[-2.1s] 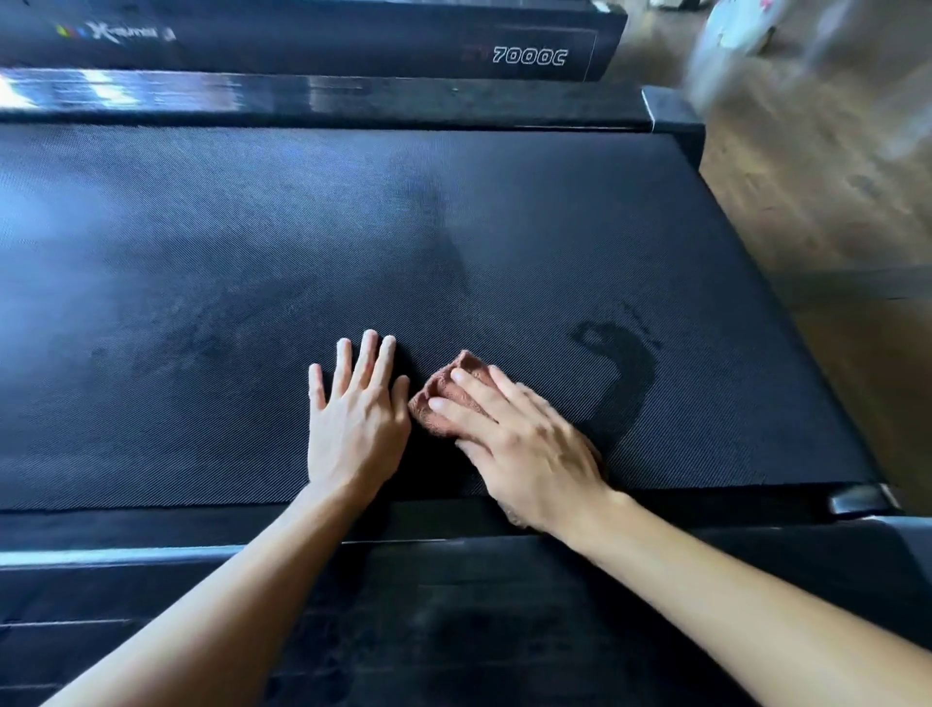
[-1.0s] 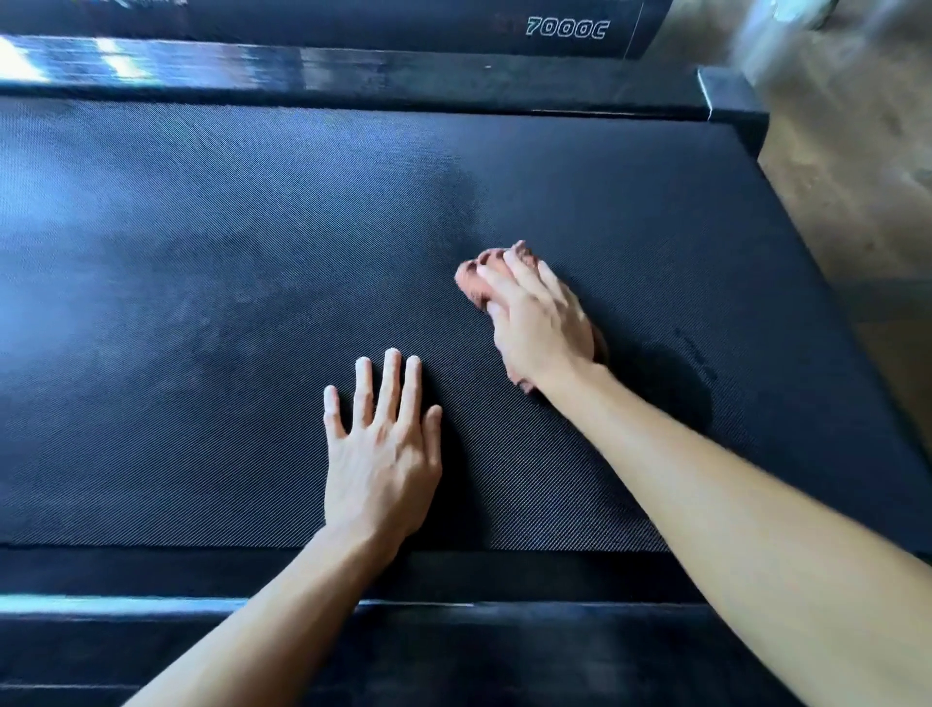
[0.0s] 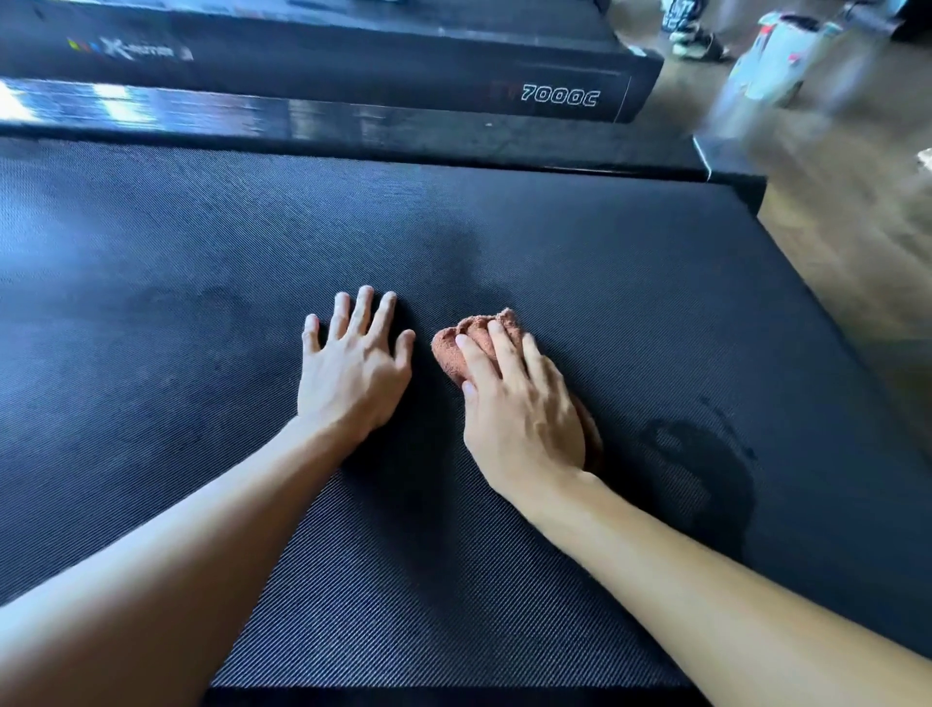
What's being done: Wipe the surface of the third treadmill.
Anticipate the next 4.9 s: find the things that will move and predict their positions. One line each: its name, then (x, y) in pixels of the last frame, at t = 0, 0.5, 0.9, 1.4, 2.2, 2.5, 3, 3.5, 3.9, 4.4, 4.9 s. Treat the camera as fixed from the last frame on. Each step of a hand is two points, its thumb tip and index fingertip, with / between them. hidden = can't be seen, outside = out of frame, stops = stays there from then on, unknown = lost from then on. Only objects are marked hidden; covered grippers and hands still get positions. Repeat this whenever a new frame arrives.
reddish-brown cleaning cloth: (492, 364) (492, 360) (482, 285) (475, 246) (476, 211) (472, 201) (513, 189) (483, 201) (519, 207) (492, 240) (513, 285)
left hand: (406, 332)/(386, 290) (403, 330)/(385, 295) (402, 253)/(392, 221) (404, 246)/(394, 210) (405, 247)/(396, 211) (404, 246)/(396, 210) (405, 247)/(396, 213) (404, 247)/(394, 210) (405, 247)/(394, 210) (405, 247)/(396, 217) (404, 255)/(394, 225)
right hand: (476, 390)/(475, 342) (476, 389)/(475, 342) (460, 299)/(461, 262) (456, 249)/(457, 219) (454, 228)/(459, 192) (453, 207)/(455, 179) (488, 193)/(495, 169) (474, 208)/(461, 178) (509, 210)/(500, 177) (495, 251)/(482, 212) (510, 304)/(501, 259)

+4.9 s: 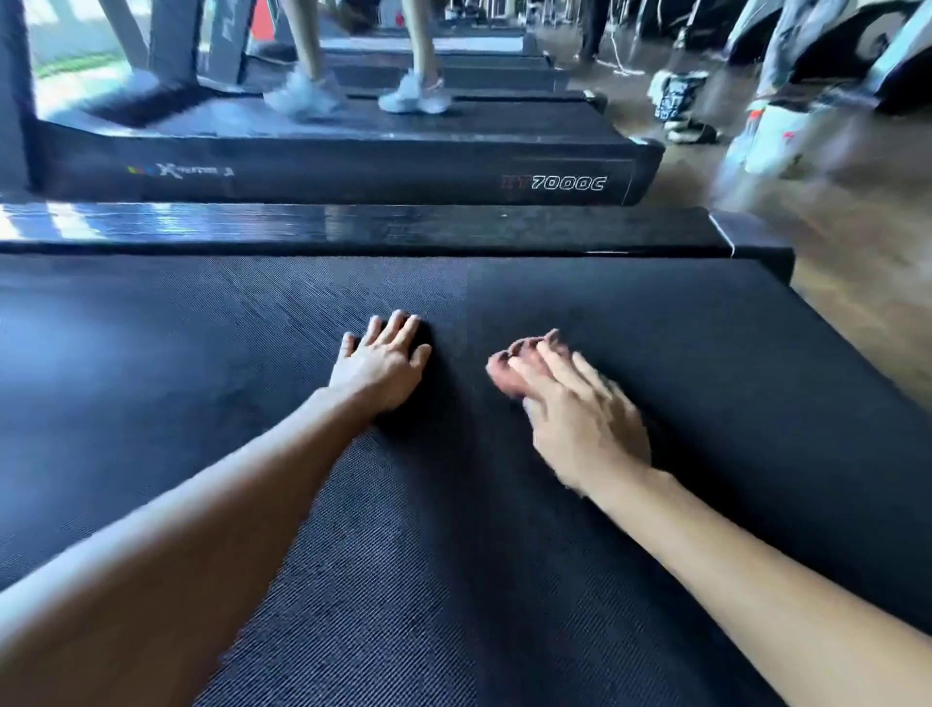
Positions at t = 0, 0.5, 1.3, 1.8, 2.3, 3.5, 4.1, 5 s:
reddish-brown cleaning cloth: (543, 378) (595, 442) (668, 656) outside (754, 698) (659, 557) (618, 433) (614, 392)
left hand: (426, 348)/(415, 318) (459, 502)/(432, 440) (478, 633)/(446, 536) (471, 617)/(444, 536) (483, 609)/(459, 542) (541, 397)/(522, 354) (523, 391)/(508, 349) (530, 387)/(509, 348)
right hand: (542, 398)/(529, 350) (565, 497)/(559, 434) outside/(641, 618) outside/(608, 697) outside/(688, 686) (671, 577)/(643, 510) (604, 485)/(586, 435) (604, 420)/(592, 373)

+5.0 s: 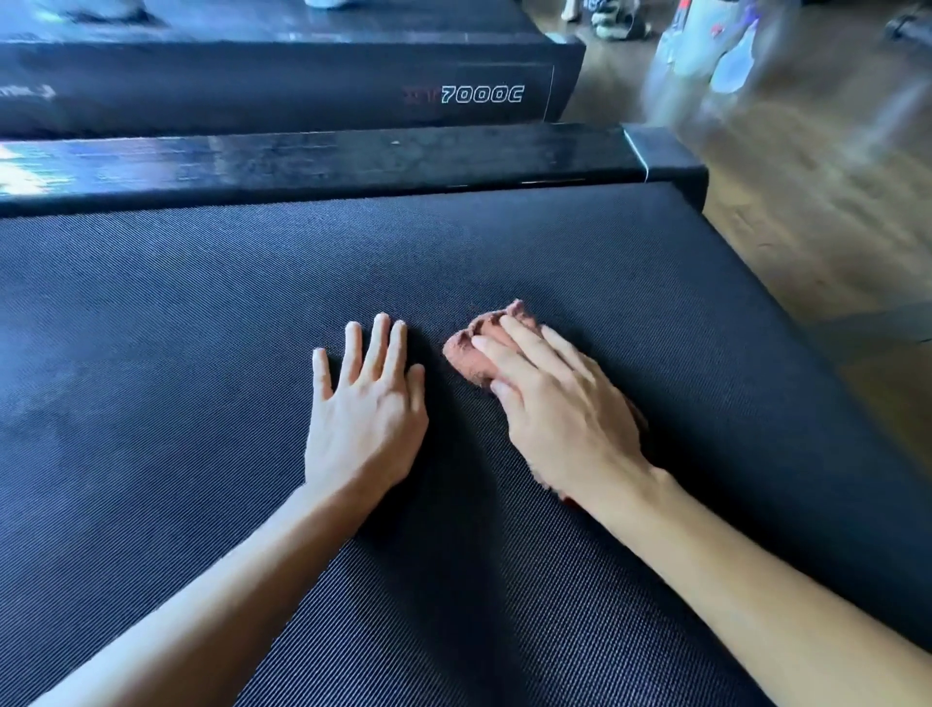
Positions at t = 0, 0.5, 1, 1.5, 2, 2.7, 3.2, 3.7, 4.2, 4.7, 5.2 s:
reddish-brown cleaning cloth: (510, 357) (505, 274) (475, 218) (463, 208) (379, 246) (454, 297) (582, 502) (735, 657) (715, 679) (735, 648) (672, 437)
left hand: (415, 362)/(393, 315) (440, 369)/(396, 311) (444, 372)/(395, 310) (444, 372)/(396, 309) (444, 370)/(394, 311) (391, 356)/(390, 339) (436, 422)/(416, 370) (551, 471)/(532, 407) (552, 463)/(532, 403) (552, 465)/(533, 403) (499, 372)/(483, 337)
right hand: (501, 389)/(486, 337) (493, 273)/(480, 234) (463, 228)/(454, 205) (444, 217)/(441, 209) (370, 255)/(352, 228) (446, 327)/(425, 289) (573, 557)/(537, 493) (738, 706)/(685, 618) outside/(670, 665) (753, 660)/(699, 585) (657, 469)/(627, 410)

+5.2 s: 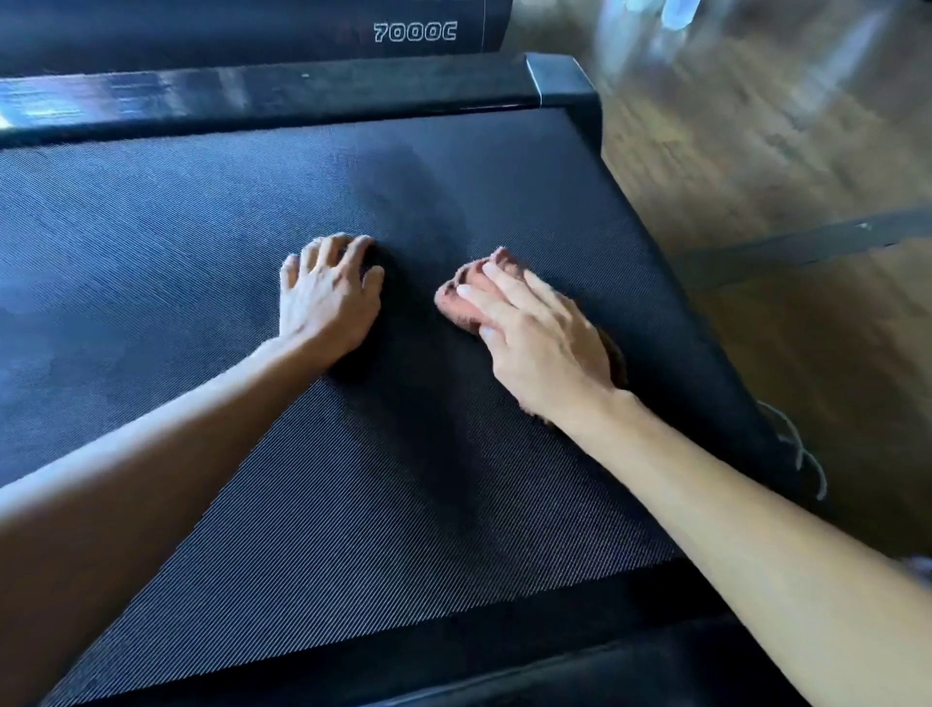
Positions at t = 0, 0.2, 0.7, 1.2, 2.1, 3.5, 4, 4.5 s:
reddish-brown cleaning cloth: (501, 305) (472, 376) (453, 307) (456, 210) (442, 141) (390, 150) (419, 233) (418, 252)
left hand: (375, 267)/(367, 241) (361, 233)/(342, 204) (363, 237)/(341, 200) (365, 237)/(342, 201) (363, 236)/(342, 197) (364, 236)/(344, 200) (341, 238)/(345, 217) (336, 250)/(338, 220)
right hand: (488, 330)/(467, 285) (482, 415)/(445, 374) (455, 309)/(429, 271) (444, 218)/(431, 180) (418, 159)/(408, 127) (376, 170)/(359, 141) (411, 258)/(391, 218) (403, 269)/(387, 228)

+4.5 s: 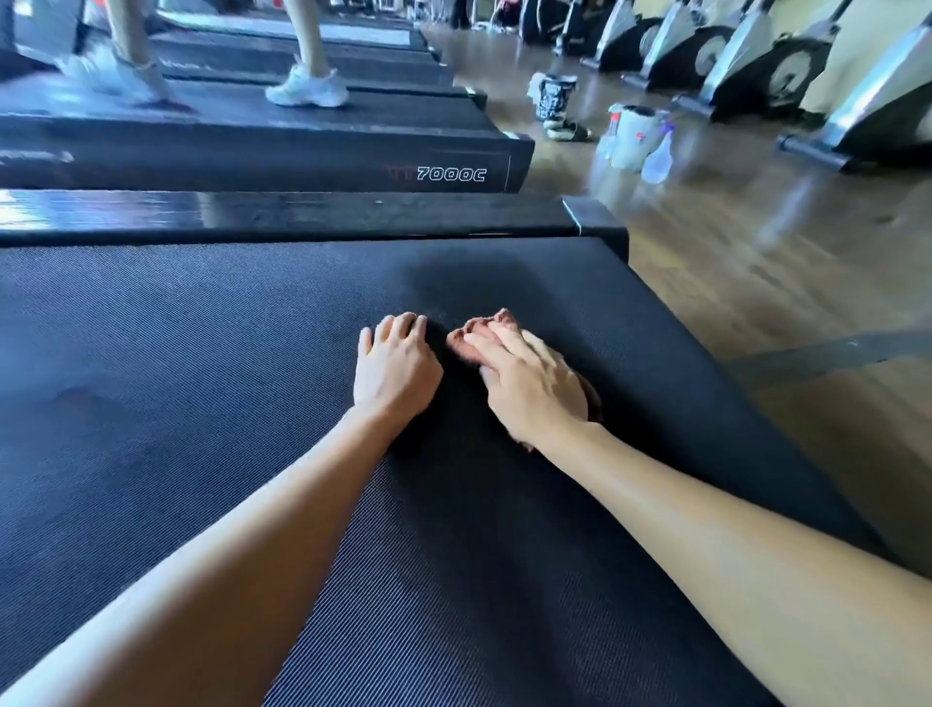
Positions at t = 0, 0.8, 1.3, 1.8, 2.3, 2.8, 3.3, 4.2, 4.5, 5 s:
reddish-brown cleaning cloth: (501, 351) (620, 499) (749, 510) (728, 483) (735, 565) (681, 487) (612, 397) (559, 347) (557, 310) (539, 270)
left hand: (423, 347)/(421, 321) (495, 417)/(480, 378) (578, 433)/(562, 389) (579, 435)/(565, 391) (578, 435)/(562, 391) (537, 384)/(532, 356) (489, 319)/(476, 296) (491, 320)/(475, 288) (494, 318)/(483, 293) (479, 298)/(457, 275)
right hand: (486, 367)/(472, 329) (626, 547)/(582, 497) (748, 547)/(706, 490) (719, 533)/(680, 477) (753, 615)/(697, 550) (694, 511)/(651, 456) (615, 427)/(594, 379) (553, 344)/(534, 304) (544, 317)/(528, 280) (533, 288)/(523, 258)

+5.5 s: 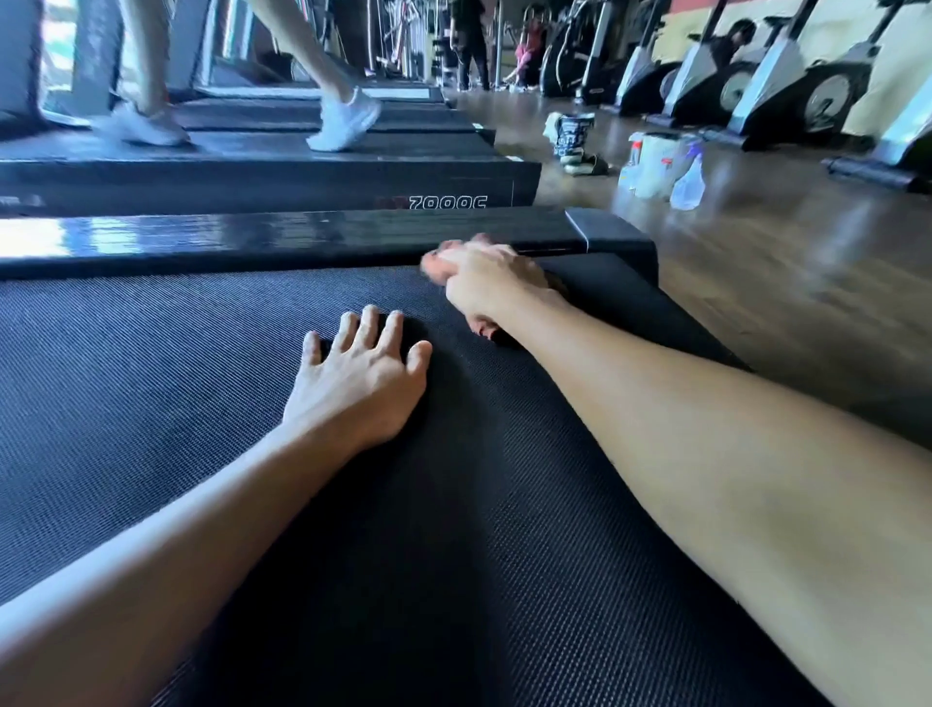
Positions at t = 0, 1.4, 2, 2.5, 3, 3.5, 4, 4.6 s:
reddish-brown cleaning cloth: (473, 274) (522, 297) (663, 518) outside outside outside outside outside
left hand: (420, 339)/(395, 303) (420, 338)/(400, 311) (457, 458)/(435, 392) (584, 660)/(535, 521) (585, 662)/(533, 530) (589, 669)/(536, 533) stops
right hand: (457, 285)/(444, 271) (505, 309)/(491, 275) (654, 599)/(598, 498) unknown

